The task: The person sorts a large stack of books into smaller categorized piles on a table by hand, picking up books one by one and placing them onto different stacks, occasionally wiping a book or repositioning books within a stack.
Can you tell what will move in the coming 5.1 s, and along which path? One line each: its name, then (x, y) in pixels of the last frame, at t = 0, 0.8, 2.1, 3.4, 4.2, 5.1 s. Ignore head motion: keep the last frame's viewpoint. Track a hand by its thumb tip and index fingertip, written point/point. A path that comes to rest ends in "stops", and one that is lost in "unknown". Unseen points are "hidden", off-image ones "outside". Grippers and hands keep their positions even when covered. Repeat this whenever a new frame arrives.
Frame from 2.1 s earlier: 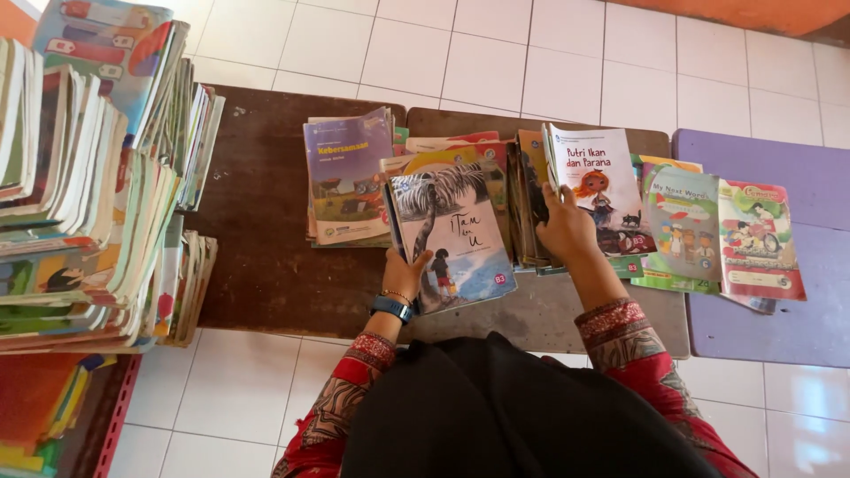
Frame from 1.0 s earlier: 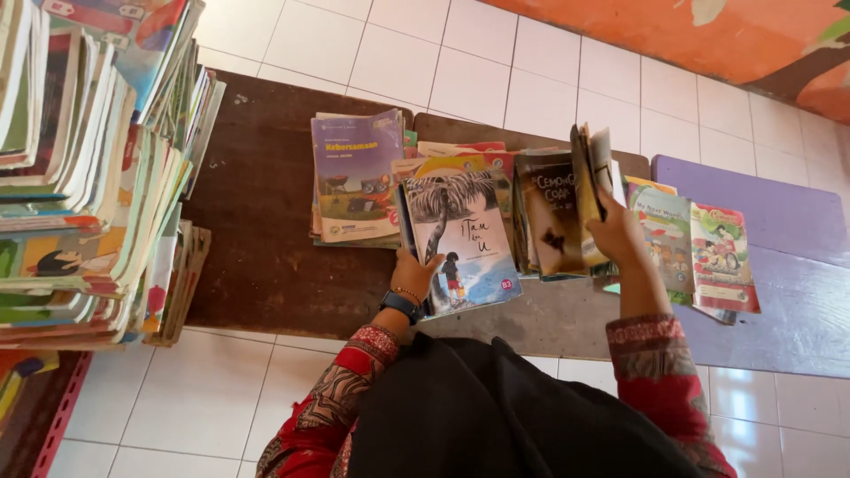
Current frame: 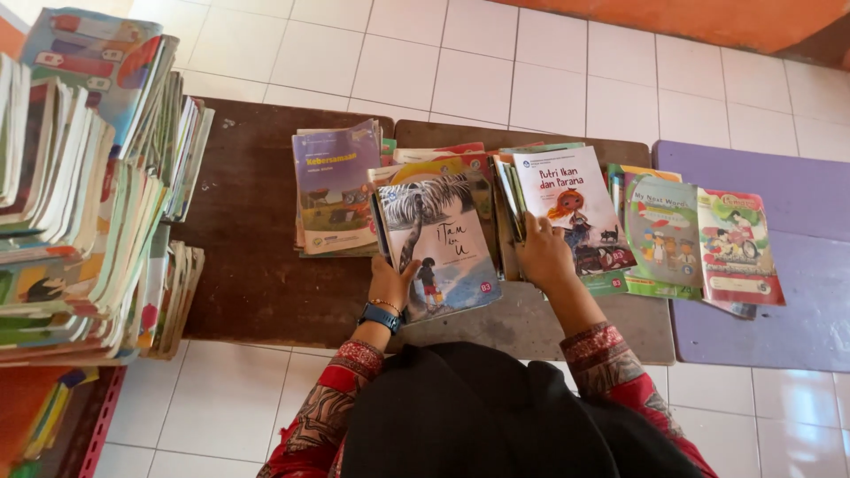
bunch of books with zebra 'Itam dan U' cover: (437, 247) (435, 252) (424, 309) hidden hidden hidden
white 'Putri Ikan dan Tarana' book: (572, 211) (569, 218) (411, 239) hidden hidden hidden
green 'Abdul dan Iman' book: hidden hidden (567, 218) (443, 255) hidden hidden
white and yellow 'Buldoser Beti' book: hidden hidden hidden (558, 225) (439, 258) (424, 266)
pink and yellow 'Karena Anggrek Ibu' book: hidden hidden hidden hidden (555, 216) (490, 243)
left hand: (420, 262)/(384, 261) (418, 263)/(380, 265) (397, 261)/(389, 253) (422, 261)/(383, 257) (428, 266)/(399, 257) (413, 256)/(384, 258)
right hand: (516, 243)/(532, 215) (539, 246)/(541, 221) (447, 304)/(446, 268) (468, 262)/(473, 231) (466, 259)/(477, 225) (463, 274)/(465, 270)

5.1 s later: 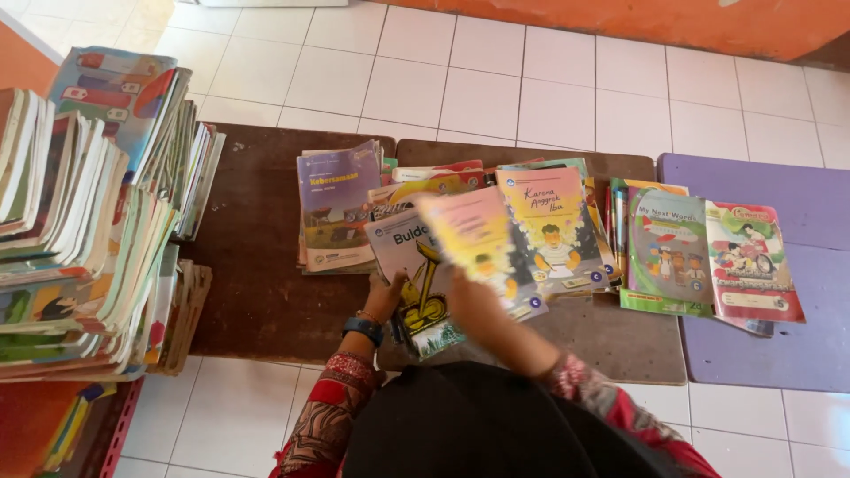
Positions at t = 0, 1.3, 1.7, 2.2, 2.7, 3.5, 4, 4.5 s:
pink and yellow 'Karena Anggrek Ibu' book: (551, 230) (435, 272) (433, 274) (433, 268) hidden hidden hidden hidden
dark 'Si Cemong Coak' book: hidden (550, 232) (550, 228) (483, 234) (441, 281) (441, 282) (440, 277) (443, 275)
left hand: (411, 271)/(385, 273) (426, 284)/(406, 275) (425, 286)/(403, 271) (407, 272)/(405, 283) (419, 280)/(407, 272) (408, 274)/(391, 280) (425, 283)/(397, 273) (424, 279)/(398, 274)
right hand: (457, 290)/(460, 285) (466, 271)/(477, 244) (499, 252)/(516, 224) (482, 263)/(489, 250) (482, 252)/(507, 224) (530, 241)/(533, 227) (500, 255)/(514, 226) (517, 245)/(528, 237)

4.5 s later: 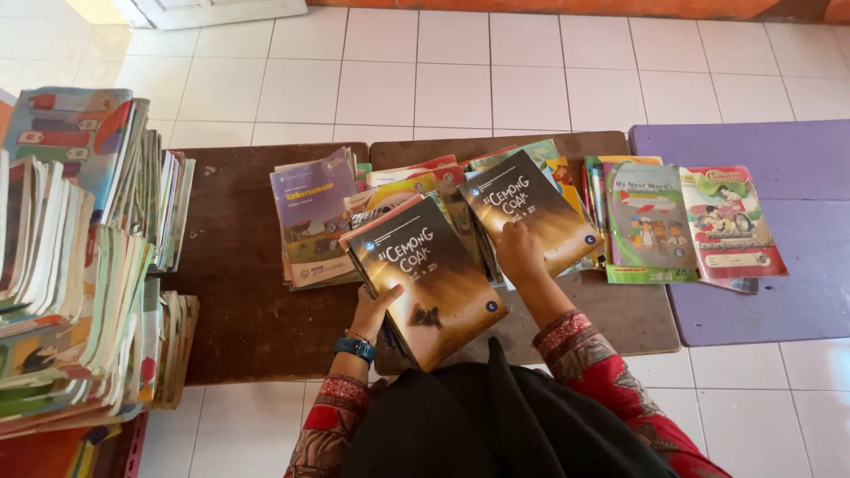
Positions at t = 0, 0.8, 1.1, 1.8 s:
dark 'Si Cemong Coak' book: (428, 280) (432, 285) (438, 286) (450, 278)
left hand: (410, 286)/(385, 282) (411, 296)/(363, 272) (407, 290)/(367, 273) (421, 267)/(385, 252)
right hand: (501, 241)/(511, 233) (490, 249)/(512, 242) (489, 253)/(508, 246) (512, 238)/(520, 232)

